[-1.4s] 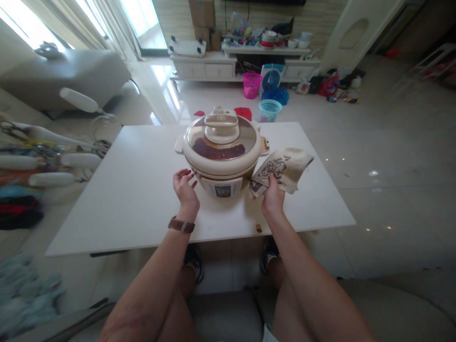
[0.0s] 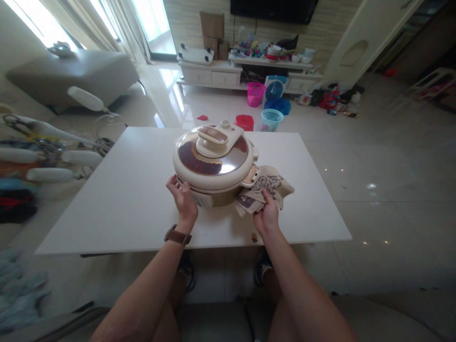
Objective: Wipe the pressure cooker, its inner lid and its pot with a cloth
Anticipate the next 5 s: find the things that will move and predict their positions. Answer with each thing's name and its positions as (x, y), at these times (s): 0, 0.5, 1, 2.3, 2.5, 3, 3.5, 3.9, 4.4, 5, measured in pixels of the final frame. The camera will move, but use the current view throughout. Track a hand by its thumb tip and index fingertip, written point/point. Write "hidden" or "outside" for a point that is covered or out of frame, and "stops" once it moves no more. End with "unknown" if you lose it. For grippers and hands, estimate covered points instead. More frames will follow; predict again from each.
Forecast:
beige patterned cloth: (264, 189) (266, 180) (273, 182) (245, 208) (229, 225) (215, 232) (194, 146) (189, 145) (197, 167) (178, 171)
cream pressure cooker with shiny lid: (214, 163) (215, 164) (226, 164) stops
left hand: (186, 182)/(177, 175) (213, 199)/(179, 176) (219, 197)/(192, 172) (198, 184)/(198, 188) (206, 200)/(218, 213) (195, 224)/(210, 216) (211, 179)/(211, 161) (206, 160)/(197, 142) (218, 188)/(201, 167) (189, 173)/(187, 166)
right hand: (263, 189)/(264, 185) (262, 180)/(261, 175) (272, 185)/(270, 179) (247, 210)/(247, 206) (245, 218)/(242, 215) (245, 213)/(239, 218) (261, 196)/(257, 200) (259, 183)/(255, 182) (258, 188)/(255, 188) (262, 176)/(259, 178)

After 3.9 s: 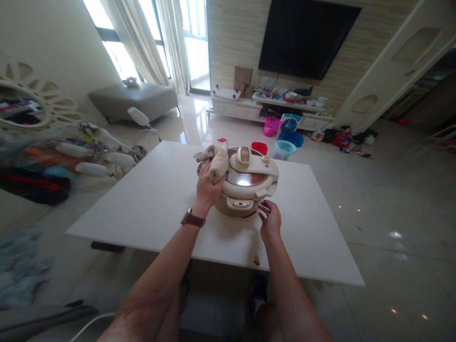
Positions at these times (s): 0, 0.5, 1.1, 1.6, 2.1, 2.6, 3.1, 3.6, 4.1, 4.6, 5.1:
beige patterned cloth: (214, 161) (217, 180) (200, 181) (210, 199) (206, 195) (204, 192) (207, 204) (205, 197) (222, 210) (210, 194) (206, 181)
left hand: (226, 175)/(221, 160) (232, 201)/(220, 181) (208, 184)/(206, 179) (225, 204)/(224, 199) (221, 200)/(217, 194) (216, 196)/(215, 191) (214, 199)/(216, 197) (211, 190)/(215, 187) (239, 212)/(238, 208) (226, 202)/(227, 198) (220, 196)/(219, 187)
right hand: (268, 203)/(265, 202) (267, 207)/(264, 207) (271, 197)/(269, 198) (275, 195)/(277, 192) (275, 191)/(275, 195) (275, 193)/(274, 201) (274, 191)/(273, 201) (270, 190)/(269, 199) stops

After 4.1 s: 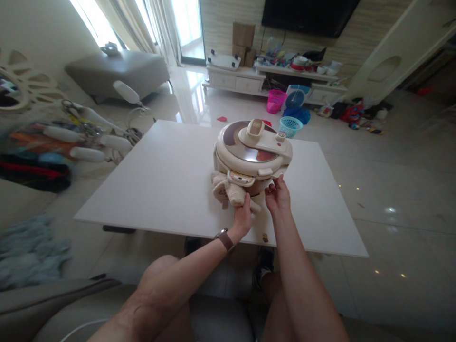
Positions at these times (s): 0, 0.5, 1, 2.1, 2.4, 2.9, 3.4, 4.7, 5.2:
beige patterned cloth: (229, 192) (215, 176) (210, 162) (211, 163) (211, 163) (212, 167) (216, 176) (212, 177) (213, 180)
left hand: (248, 193)/(246, 190) (233, 184)/(233, 179) (227, 178)/(224, 168) (227, 178)/(224, 167) (228, 177)/(223, 167) (231, 182)/(230, 176) (235, 188)/(236, 183) (221, 179)/(222, 182) (226, 184)/(226, 186)

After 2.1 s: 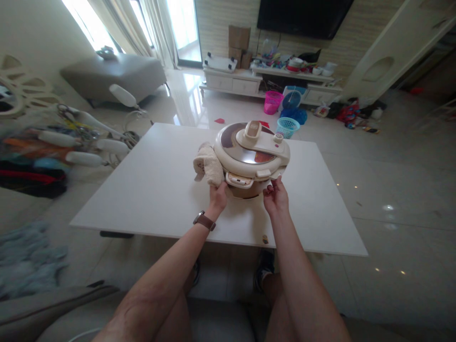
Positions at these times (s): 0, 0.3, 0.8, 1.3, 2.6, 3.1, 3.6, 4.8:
beige patterned cloth: (209, 165) (209, 165) (210, 169) (214, 178) (210, 180) (212, 182) hidden (216, 189)
left hand: (226, 180)/(222, 169) (226, 179)/(222, 169) (229, 184)/(229, 178) (234, 190)/(235, 185) (219, 181)/(220, 184) (225, 186)/(225, 188) unknown

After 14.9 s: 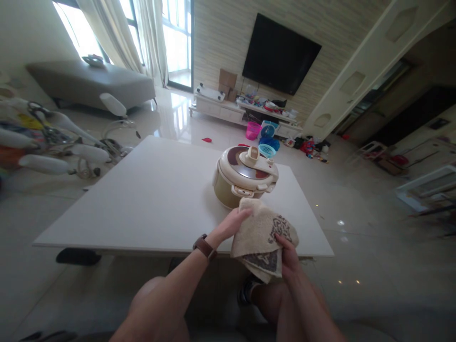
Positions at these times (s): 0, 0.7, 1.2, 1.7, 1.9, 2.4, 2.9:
beige patterned cloth: (262, 237) (251, 174) (260, 173) (265, 165) (266, 173) (258, 188) (273, 188)
left hand: (252, 209)/(254, 215) (238, 188)/(238, 192) (244, 191)/(240, 198) (246, 194)/(242, 201) stops
right hand: (272, 234)/(268, 234) (252, 187)/(248, 172) (260, 183)/(257, 171) (266, 172)/(268, 159) (261, 183)/(262, 169) (260, 194)/(259, 183) (266, 197)/(273, 188)

